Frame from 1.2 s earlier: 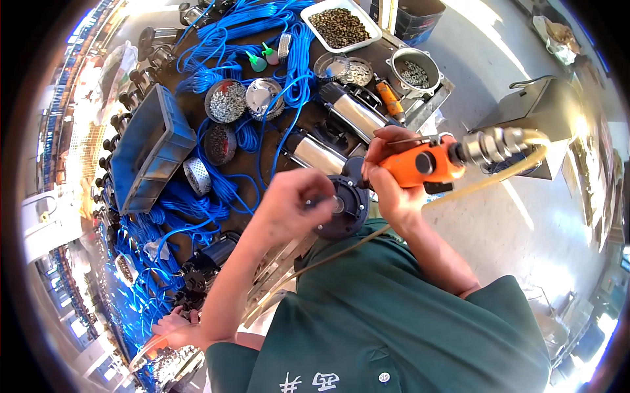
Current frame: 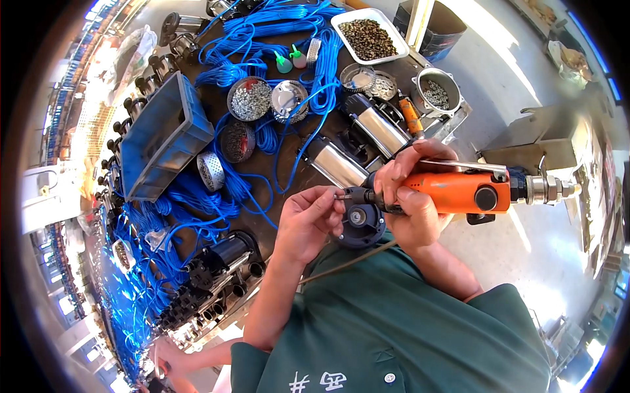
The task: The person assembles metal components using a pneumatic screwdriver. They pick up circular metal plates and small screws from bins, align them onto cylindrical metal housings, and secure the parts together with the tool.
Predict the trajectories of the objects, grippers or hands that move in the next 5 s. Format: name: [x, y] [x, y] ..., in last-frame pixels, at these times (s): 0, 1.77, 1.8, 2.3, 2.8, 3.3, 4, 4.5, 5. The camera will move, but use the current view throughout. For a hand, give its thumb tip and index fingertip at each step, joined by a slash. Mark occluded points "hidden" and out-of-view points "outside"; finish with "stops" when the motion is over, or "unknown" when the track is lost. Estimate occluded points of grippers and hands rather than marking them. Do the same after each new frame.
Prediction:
orange pneumatic screwdriver: [455, 193] [454, 199] [458, 201] [475, 226] [447, 245] [433, 236] [465, 236] [490, 219] [481, 199]
round slotted metal plate: [289, 100] [289, 100] [289, 100] [289, 100] [289, 100] [289, 100] [289, 100] [297, 117] [355, 242]
left hand: [328, 191]/[340, 192] [314, 196]/[325, 193] [317, 197]/[329, 196] [351, 221]/[357, 225] [372, 253]/[372, 236] [362, 246]/[352, 236] [272, 107]/[260, 104] [289, 140]/[285, 124] [330, 231]/[336, 211]
right hand: [404, 189]/[422, 138] [404, 192]/[420, 141] [408, 195]/[425, 143] [434, 227]/[450, 178] [408, 240]/[426, 210] [390, 233]/[399, 208] [437, 234]/[452, 202] [466, 211]/[477, 186] [461, 193]/[466, 168]

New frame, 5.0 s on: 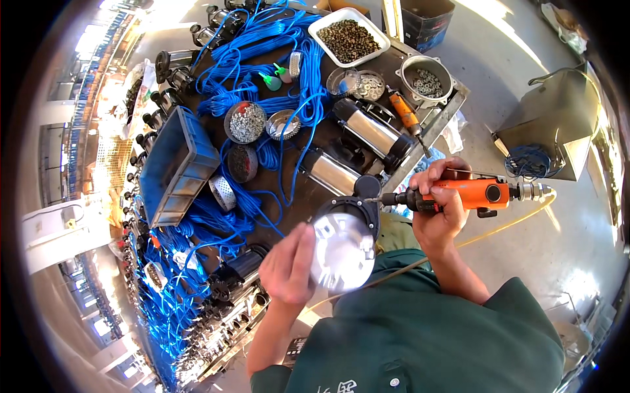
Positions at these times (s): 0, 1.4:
round slotted metal plate: [342, 252] [350, 225]
left hand: [311, 243]/[310, 225] [346, 254]/[334, 194]
right hand: [442, 191]/[446, 161] [454, 180]/[462, 156]

